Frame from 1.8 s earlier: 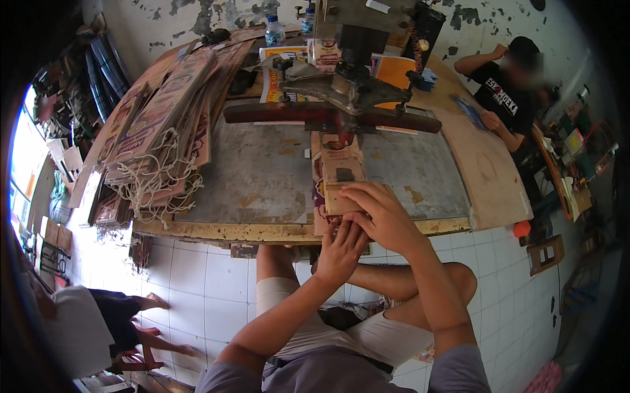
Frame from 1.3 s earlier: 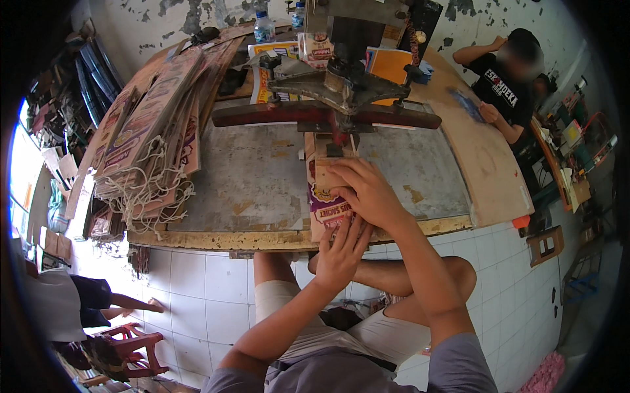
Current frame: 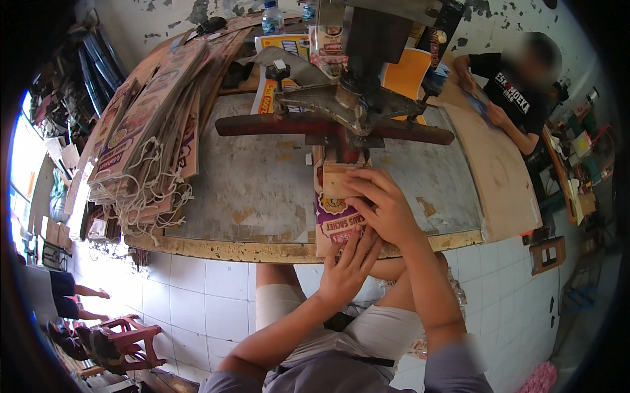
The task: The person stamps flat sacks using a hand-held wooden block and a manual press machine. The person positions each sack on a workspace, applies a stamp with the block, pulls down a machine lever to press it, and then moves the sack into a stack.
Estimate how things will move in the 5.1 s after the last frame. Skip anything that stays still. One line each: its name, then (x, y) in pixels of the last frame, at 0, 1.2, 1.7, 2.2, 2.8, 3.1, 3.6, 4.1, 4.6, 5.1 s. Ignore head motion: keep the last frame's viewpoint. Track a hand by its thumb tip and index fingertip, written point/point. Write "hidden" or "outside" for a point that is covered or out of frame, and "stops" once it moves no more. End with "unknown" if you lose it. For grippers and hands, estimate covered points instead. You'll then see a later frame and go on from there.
right hand: (354, 202)/(348, 184) (374, 185)/(373, 160) (370, 186)/(367, 163) (370, 185)/(368, 160) (368, 181)/(367, 154) (367, 179)/(366, 155) (360, 167)/(361, 161) (364, 167)/(363, 157) (370, 166)/(373, 157) (357, 198)/(365, 175)

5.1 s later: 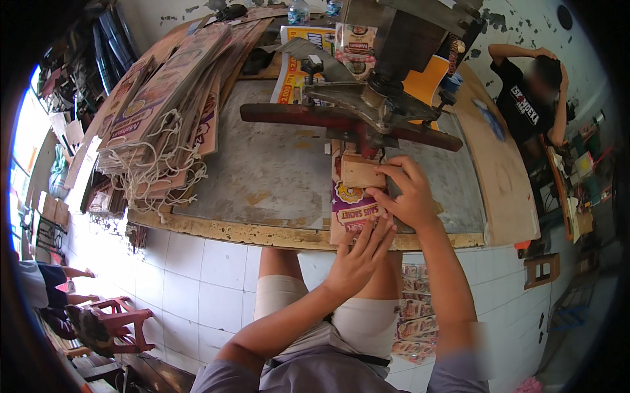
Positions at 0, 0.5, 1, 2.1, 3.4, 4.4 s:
wooden stamp block: (362, 172) (363, 172) (366, 196) (498, 157) stops
left hand: (372, 252)/(390, 227) (374, 255)/(392, 228) (370, 271)/(385, 247) (260, 238)/(214, 238) (251, 236)/(218, 229) (253, 236)/(217, 232)
right hand: (371, 192)/(381, 171) (373, 192)/(382, 169) (379, 215)/(387, 193) (501, 167)/(504, 159) (484, 209)/(492, 196) unknown

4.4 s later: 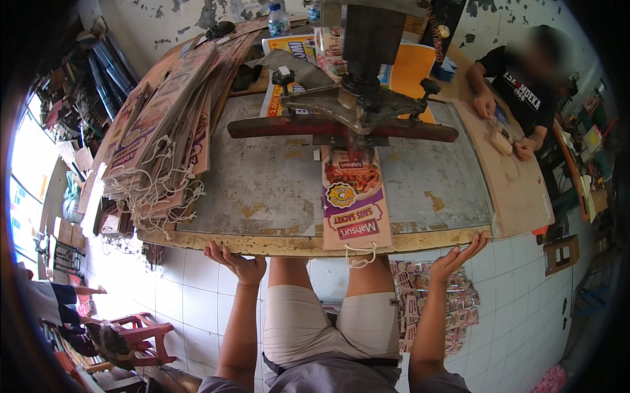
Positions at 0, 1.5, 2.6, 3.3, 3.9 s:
left hand: (258, 246)/(221, 245) (256, 245)/(222, 247) (257, 245)/(223, 245) (259, 246)/(233, 237) (257, 245)/(232, 235)

